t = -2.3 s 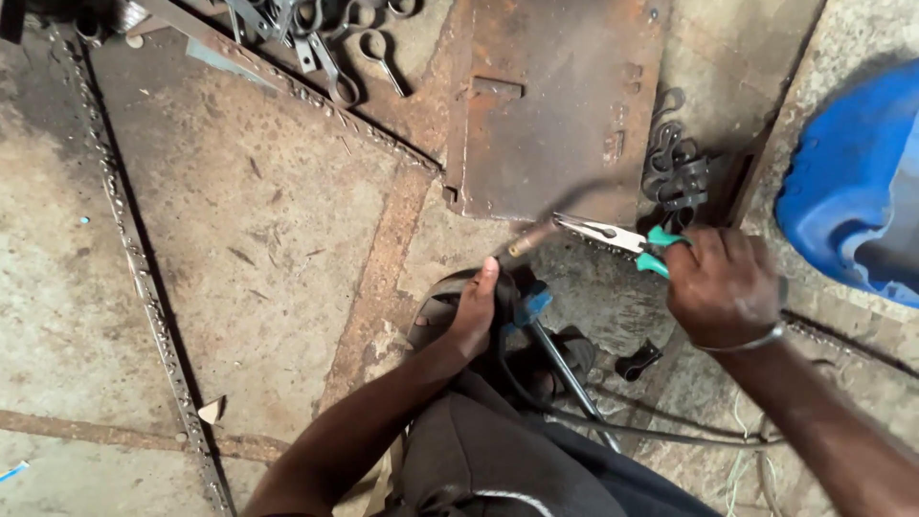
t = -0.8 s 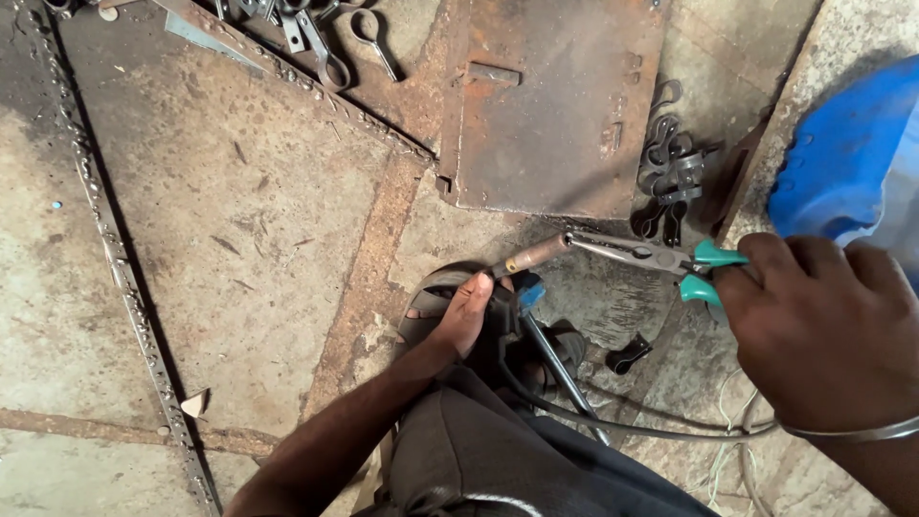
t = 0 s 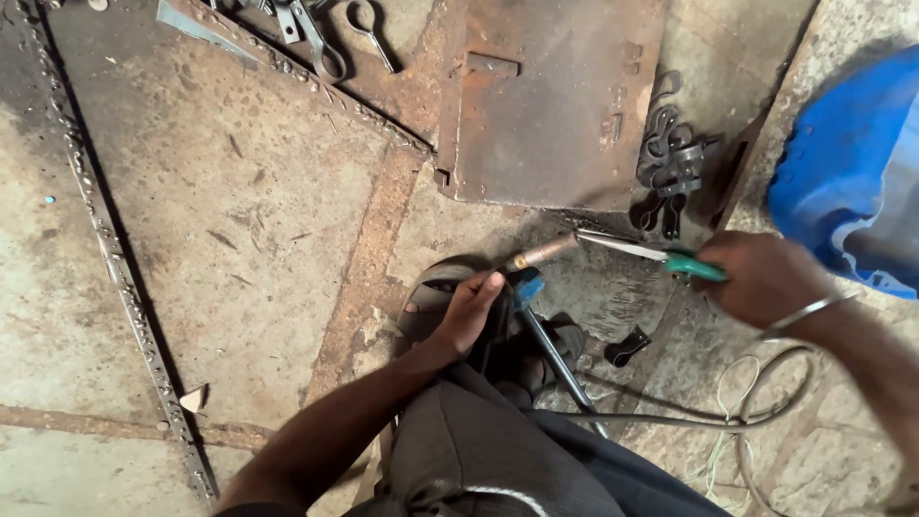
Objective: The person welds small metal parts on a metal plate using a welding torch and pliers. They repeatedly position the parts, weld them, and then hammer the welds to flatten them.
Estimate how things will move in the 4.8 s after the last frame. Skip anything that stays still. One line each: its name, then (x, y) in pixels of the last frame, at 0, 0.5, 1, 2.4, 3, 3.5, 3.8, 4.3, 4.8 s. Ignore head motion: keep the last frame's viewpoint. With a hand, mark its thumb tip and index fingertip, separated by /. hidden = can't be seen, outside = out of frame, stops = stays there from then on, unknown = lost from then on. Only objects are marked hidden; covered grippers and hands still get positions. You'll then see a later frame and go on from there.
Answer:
green-handled long-nose pliers: (661, 256) (729, 271) (699, 286) (695, 289) (675, 252) (699, 283) (696, 283) (706, 280) (709, 289)
welding torch with black handle and cable: (504, 271) (504, 281) (524, 283) (515, 276) (521, 266) (505, 271) (516, 274) (529, 281) (538, 282)
left hand: (497, 277)/(504, 295) (501, 282)/(511, 300) (524, 289)/(520, 307) (511, 275)/(524, 300) (522, 277)/(518, 299) (499, 266)/(517, 301) (512, 274)/(525, 304) (532, 287)/(531, 303) (538, 286)/(526, 302)
right hand: (702, 276)/(701, 277) (813, 278)/(787, 248) (778, 299)/(799, 276) (762, 333)/(776, 311) (741, 292)/(762, 292) (741, 338)/(723, 303) (764, 316)/(773, 299) (782, 308)/(799, 309) (788, 333)/(778, 326)

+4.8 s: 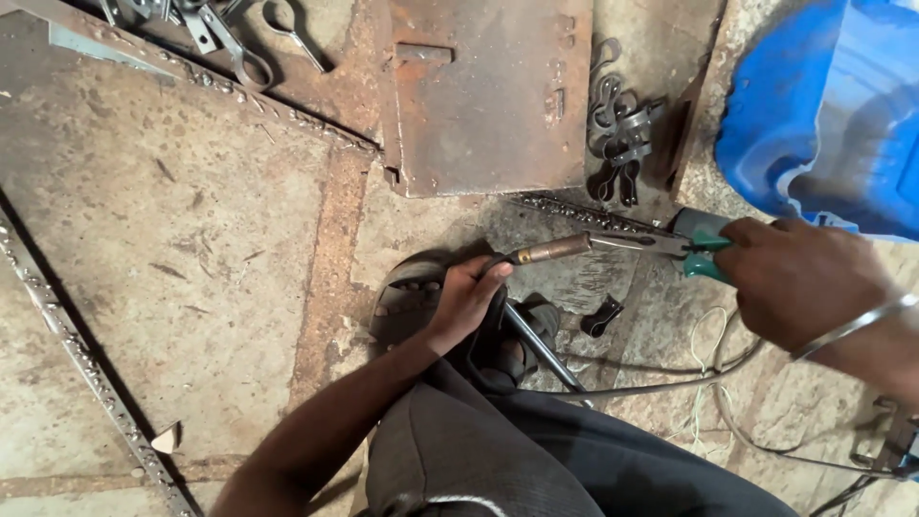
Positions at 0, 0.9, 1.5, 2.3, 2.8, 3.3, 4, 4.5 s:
green-handled long-nose pliers: (671, 246) (675, 259) (619, 244) (682, 277) (703, 351) (712, 271) (595, 257) (533, 239)
welding torch with black handle and cable: (505, 263) (506, 261) (497, 251) (514, 277) (529, 310) (469, 285) (512, 252) (517, 260)
left hand: (506, 268)/(497, 285) (488, 260)/(498, 280) (480, 253)/(481, 277) (490, 276)/(497, 293) (506, 312)/(516, 316) (458, 273)/(481, 292) (497, 269)/(476, 269) (491, 278)/(489, 276)
right hand: (750, 279)/(740, 272) (727, 293)/(738, 272) (644, 279)/(648, 281) (767, 296)/(763, 269) (773, 383)/(747, 383) (691, 339)/(672, 326) (592, 301)/(586, 301) (539, 286)/(549, 258)

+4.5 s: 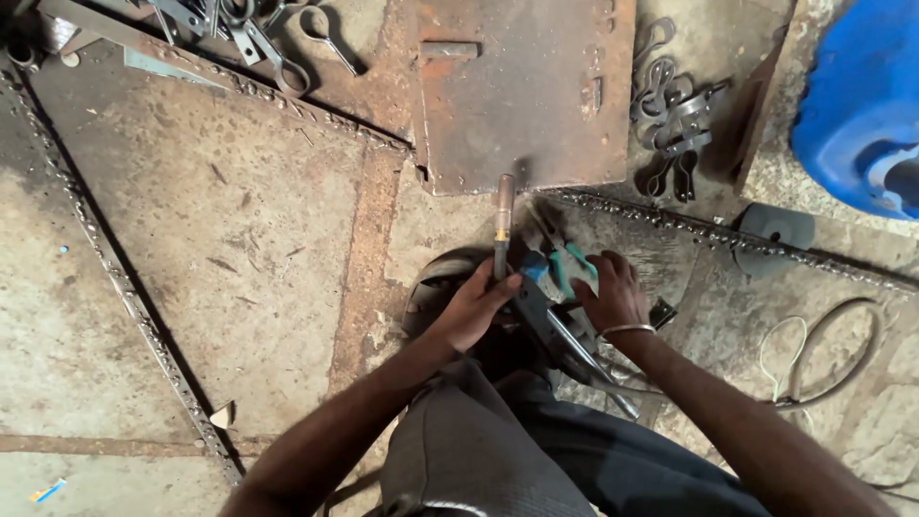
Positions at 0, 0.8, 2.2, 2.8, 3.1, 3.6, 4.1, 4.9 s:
green-handled long-nose pliers: (560, 248) (560, 248) (428, 223) (454, 250) (455, 253) (472, 238) (480, 229) (487, 221)
welding torch with black handle and cable: (501, 266) (622, 231) (626, 221) stops
looped metal clamp: hidden hidden hidden (646, 169) (523, 159) (513, 117) (517, 121) (518, 125)
left hand: (517, 277)/(517, 275) (490, 262)/(500, 262) (428, 250)/(436, 231) (459, 302)/(469, 283) (456, 302)/(466, 278) (464, 290)/(474, 266) (470, 276)/(483, 258) (484, 261)/(496, 244)
right hand: (574, 287)/(586, 259) (568, 273)/(595, 249) (623, 205)/(640, 203) (633, 171)/(637, 172) (567, 162)/(552, 154) (502, 117)/(528, 85) (507, 122)/(514, 87) (506, 128)/(515, 92)

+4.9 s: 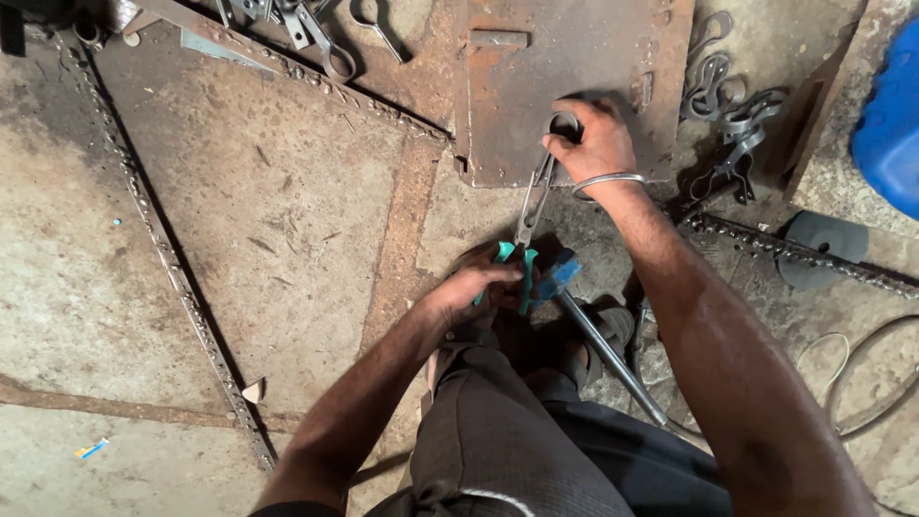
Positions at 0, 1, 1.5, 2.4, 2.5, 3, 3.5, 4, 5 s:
green-handled long-nose pliers: (523, 237) (534, 236) (510, 247) (521, 245) (526, 244) (527, 250) (519, 259) (518, 265) (519, 271)
welding torch with black handle and cable: (672, 230) (672, 230) (672, 230) (672, 230) (672, 230) (672, 230) (681, 277) (625, 305) (589, 284)
blue-headed hammer with steel handle: (587, 327) (581, 315) (659, 313) (621, 243) (605, 194) (587, 321) (586, 332) stops
looped metal clamp: (560, 138) (557, 138) (537, 149) (547, 157) (548, 164) (557, 158) (551, 165) (546, 173) (548, 176)
left hand: (516, 276)/(530, 258) (543, 261)/(542, 278) (521, 271)/(517, 283) (532, 275)/(524, 294) (535, 277)/(528, 294) (534, 277)/(534, 294) (528, 284)/(528, 298) (529, 288)/(531, 301) (528, 296)/(531, 310)
right hand: (547, 141)/(559, 104) (579, 339)/(596, 320) (669, 336)/(672, 349) (640, 248)/(641, 255) (620, 233)/(631, 251) (586, 344)/(610, 334) (646, 301)/(675, 285) (662, 328)/(674, 292) (642, 290)/(646, 318)

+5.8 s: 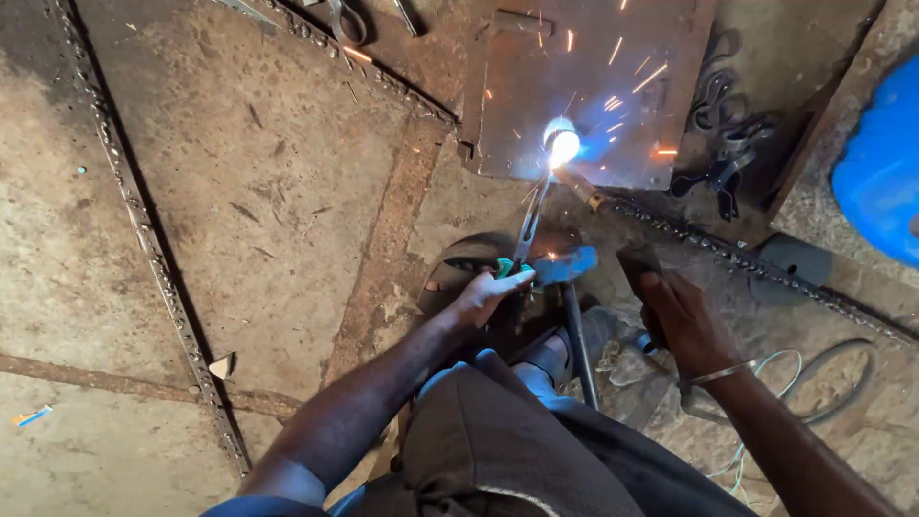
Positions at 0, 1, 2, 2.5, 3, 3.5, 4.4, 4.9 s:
green-handled long-nose pliers: (523, 248) (524, 249) (522, 246) (520, 242) (524, 244) (518, 230) (522, 214) (521, 241)
looped metal clamp: (557, 149) (564, 150) (565, 153) (558, 148) (566, 151) (555, 130) (562, 121) (567, 127)
left hand: (529, 275)/(532, 282) (530, 273)/(531, 286) (530, 272)/(530, 285) (526, 265)/(524, 277) (530, 268)/(532, 282) (530, 252)/(521, 270) (528, 255)/(490, 225) (496, 283)/(524, 267)
right hand: (648, 276)/(648, 305) (649, 277)/(648, 307) (735, 294)/(720, 314) unknown

